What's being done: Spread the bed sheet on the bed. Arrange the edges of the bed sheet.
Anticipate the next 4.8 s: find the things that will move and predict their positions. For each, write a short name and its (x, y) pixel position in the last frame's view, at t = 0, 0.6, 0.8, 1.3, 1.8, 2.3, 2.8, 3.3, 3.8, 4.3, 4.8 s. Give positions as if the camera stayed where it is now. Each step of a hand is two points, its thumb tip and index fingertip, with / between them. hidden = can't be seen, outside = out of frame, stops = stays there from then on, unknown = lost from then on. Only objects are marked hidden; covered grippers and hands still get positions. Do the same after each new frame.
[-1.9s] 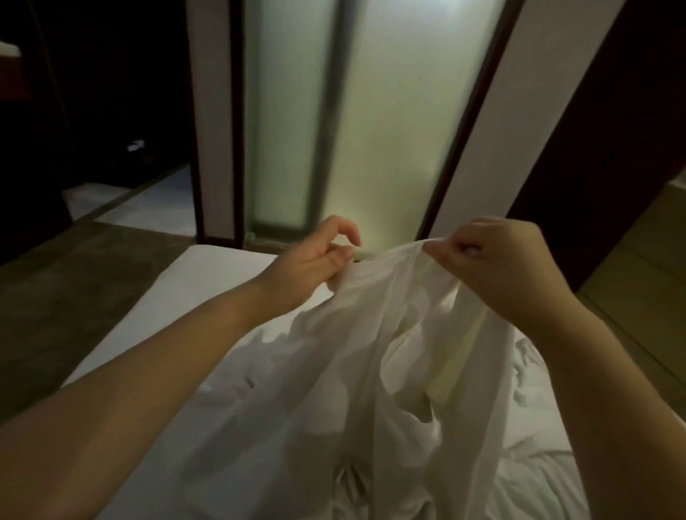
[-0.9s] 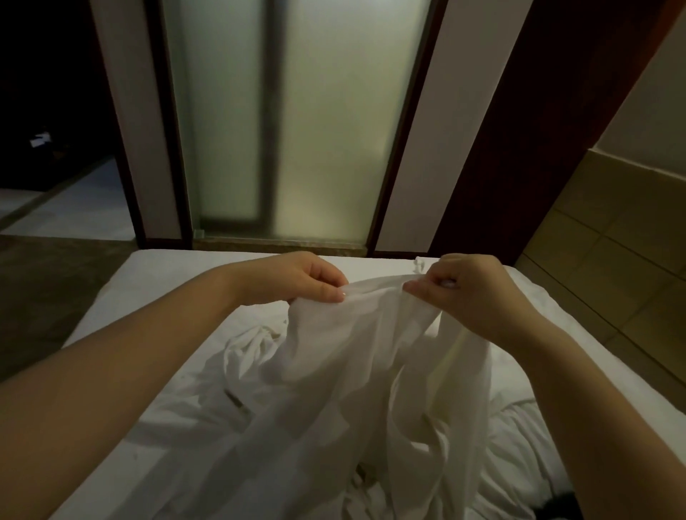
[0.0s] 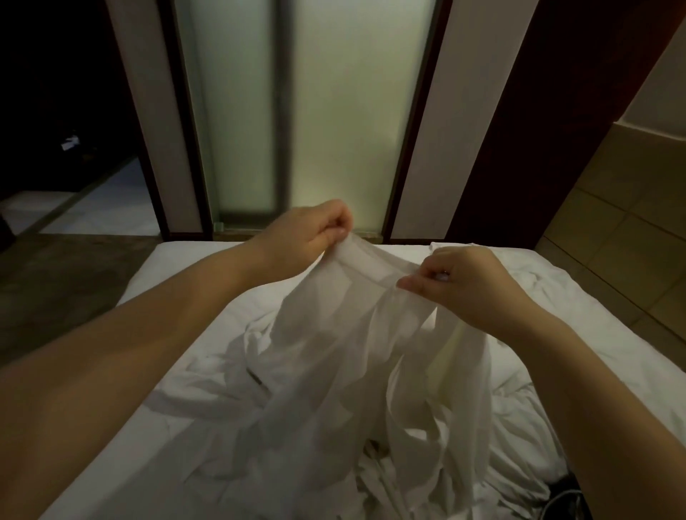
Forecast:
white bed sheet: (359, 386) (389, 413) (385, 417) (371, 412) (366, 403) (366, 403) (368, 403) (372, 398) (359, 336) (399, 407) (421, 432)
left hand: (345, 230)/(346, 238) (351, 316)/(356, 321) (352, 325)/(371, 325) (348, 318)/(363, 325) (353, 313)/(364, 319) (357, 295)/(364, 306) (353, 315)/(359, 308) (344, 284)/(348, 291) (322, 209)/(324, 194) (380, 328)/(393, 307) (372, 330)/(384, 337)
right hand: (397, 277)/(416, 291) (418, 278)/(432, 292) (424, 279)/(438, 292) (413, 278)/(423, 286) (410, 274)/(421, 284) (409, 274)/(421, 287) (410, 279)/(417, 287) (425, 287)/(430, 294) (428, 207)/(436, 224) (400, 254)/(421, 272) (424, 283)/(443, 307)

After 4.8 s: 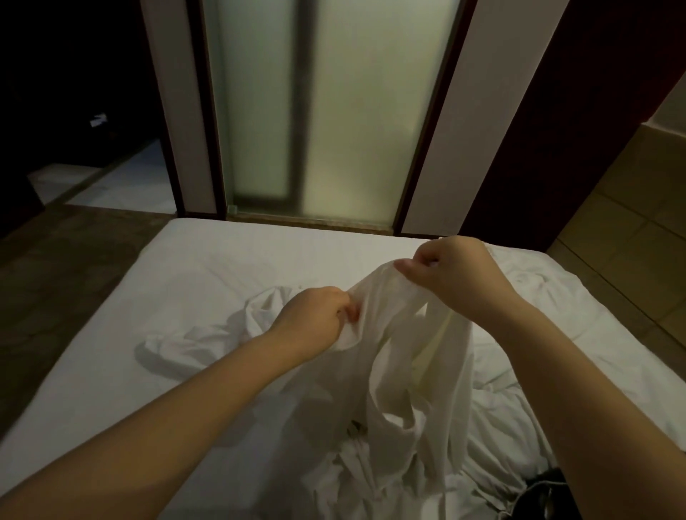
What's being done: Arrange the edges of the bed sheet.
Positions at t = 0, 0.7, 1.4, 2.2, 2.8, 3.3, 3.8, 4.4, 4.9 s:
white bed sheet: (381, 397) (396, 417) (385, 357) (381, 381) (383, 386) (309, 431) (250, 379) (226, 375) (159, 389)
left hand: (347, 300)/(359, 309) (356, 297)/(341, 276) (341, 259)/(334, 282) (327, 324)/(318, 338) (319, 254)/(314, 266) (323, 300)/(320, 312) (252, 298)/(246, 304) (192, 291)/(185, 300) (175, 267)/(171, 276)
right hand: (396, 256)/(414, 280) (396, 272)/(416, 298) (436, 204)/(440, 219) (475, 247)/(477, 247) (477, 269)/(472, 276) (298, 318)/(314, 291) (275, 242)/(280, 244) (299, 223)/(303, 226) (189, 270)/(183, 251)

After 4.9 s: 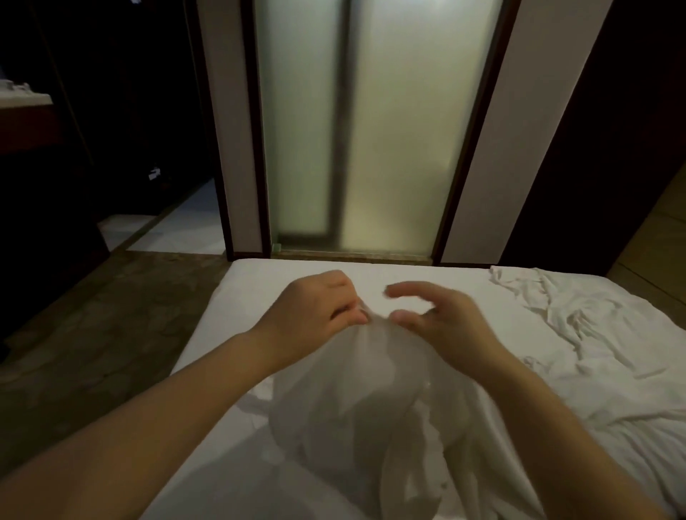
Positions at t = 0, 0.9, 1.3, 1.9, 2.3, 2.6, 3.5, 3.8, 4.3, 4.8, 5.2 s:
white bed sheet: (375, 423) (348, 475) (385, 505) outside (422, 495) (425, 420) (492, 421) (533, 443) (573, 454) (545, 420) (488, 398)
left hand: (370, 309)/(357, 317) (329, 359)/(339, 359) (355, 385)/(367, 393) (458, 468)/(461, 462) (476, 397)/(455, 362) (451, 325)/(443, 314) (488, 336)/(490, 349) (497, 359)/(501, 371) (547, 361)/(552, 356) (528, 324)/(538, 320) (494, 320)/(495, 329)
right hand: (382, 311)/(380, 294) (351, 363)/(352, 366) (406, 401)/(396, 392) outside/(472, 499) (445, 372)/(451, 397) (476, 306)/(491, 320) (547, 304)/(561, 302) (620, 303)/(634, 301) (682, 332)/outside (623, 310)/(624, 303) (470, 340)/(468, 331)

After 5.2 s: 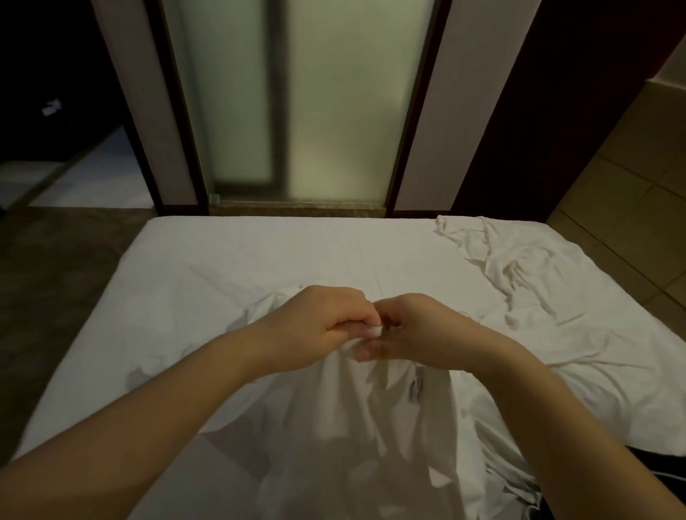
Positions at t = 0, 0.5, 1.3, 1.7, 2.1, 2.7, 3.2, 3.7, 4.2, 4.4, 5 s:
white bed sheet: (359, 429) (341, 405) (434, 390) (369, 440) (332, 442) (332, 418) (434, 427) (441, 410) (369, 427) (365, 418) (430, 404)
left hand: (376, 325)/(382, 332) (337, 303)/(337, 315) (392, 280)/(393, 280) (340, 320)/(352, 315) (299, 321)/(309, 323) (360, 307)/(371, 308) (448, 318)/(444, 324) (428, 279)/(415, 288) (337, 299)/(329, 314) (335, 292)/(334, 297) (395, 303)/(392, 311)
right hand: (347, 351)/(351, 334) (369, 278)/(380, 302) (549, 257)/(551, 261) (311, 355)/(301, 319) (277, 351)/(280, 323) (357, 309)/(382, 320) (552, 312)/(580, 330) (473, 291)/(467, 234) (333, 303)/(377, 316) (351, 283)/(379, 291) (528, 259)/(542, 257)

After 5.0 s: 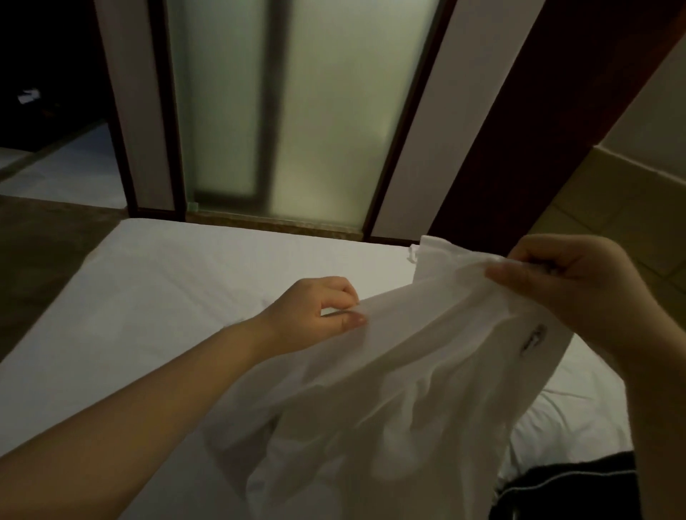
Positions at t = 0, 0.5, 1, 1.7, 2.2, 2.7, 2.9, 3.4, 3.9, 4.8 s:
white bed sheet: (391, 397) (427, 415) (443, 416) (424, 382) outside outside outside (305, 369) (319, 490) outside
left hand: (368, 310)/(364, 318) (384, 314)/(387, 316) (407, 325)/(415, 319) (397, 265)/(407, 272) unknown
right hand: (475, 272)/(487, 273) (537, 308)/(569, 323) (598, 307)/(564, 318) (514, 285)/(533, 303) unknown

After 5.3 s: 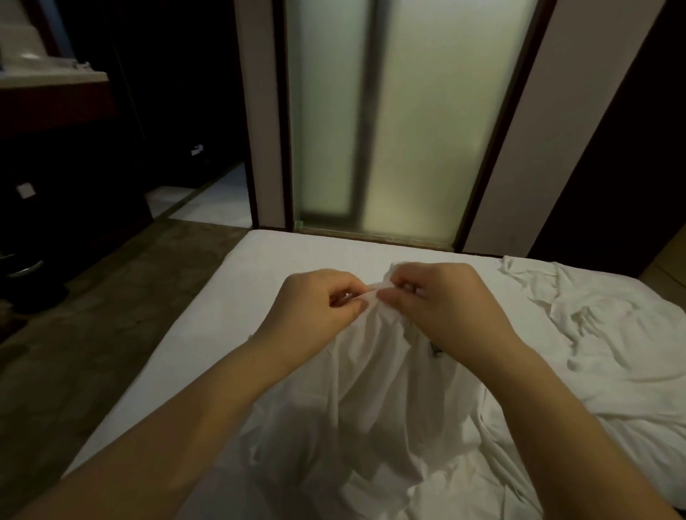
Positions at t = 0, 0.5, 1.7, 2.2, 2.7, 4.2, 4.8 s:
white bed sheet: (375, 413) (401, 392) (365, 326) (406, 361) (406, 368) (395, 368) (376, 327)
left hand: (369, 294)/(376, 292) (352, 304)/(343, 305) (340, 305)/(355, 299) (399, 297)/(374, 278) (354, 290)/(367, 299) (332, 296)/(322, 292) (295, 263)/(298, 275)
right hand: (375, 282)/(386, 292) (428, 254)/(429, 265) (382, 191)/(385, 200) (403, 229)/(422, 245) (440, 245)/(464, 262) (416, 240)/(432, 255) (441, 187)/(444, 201)

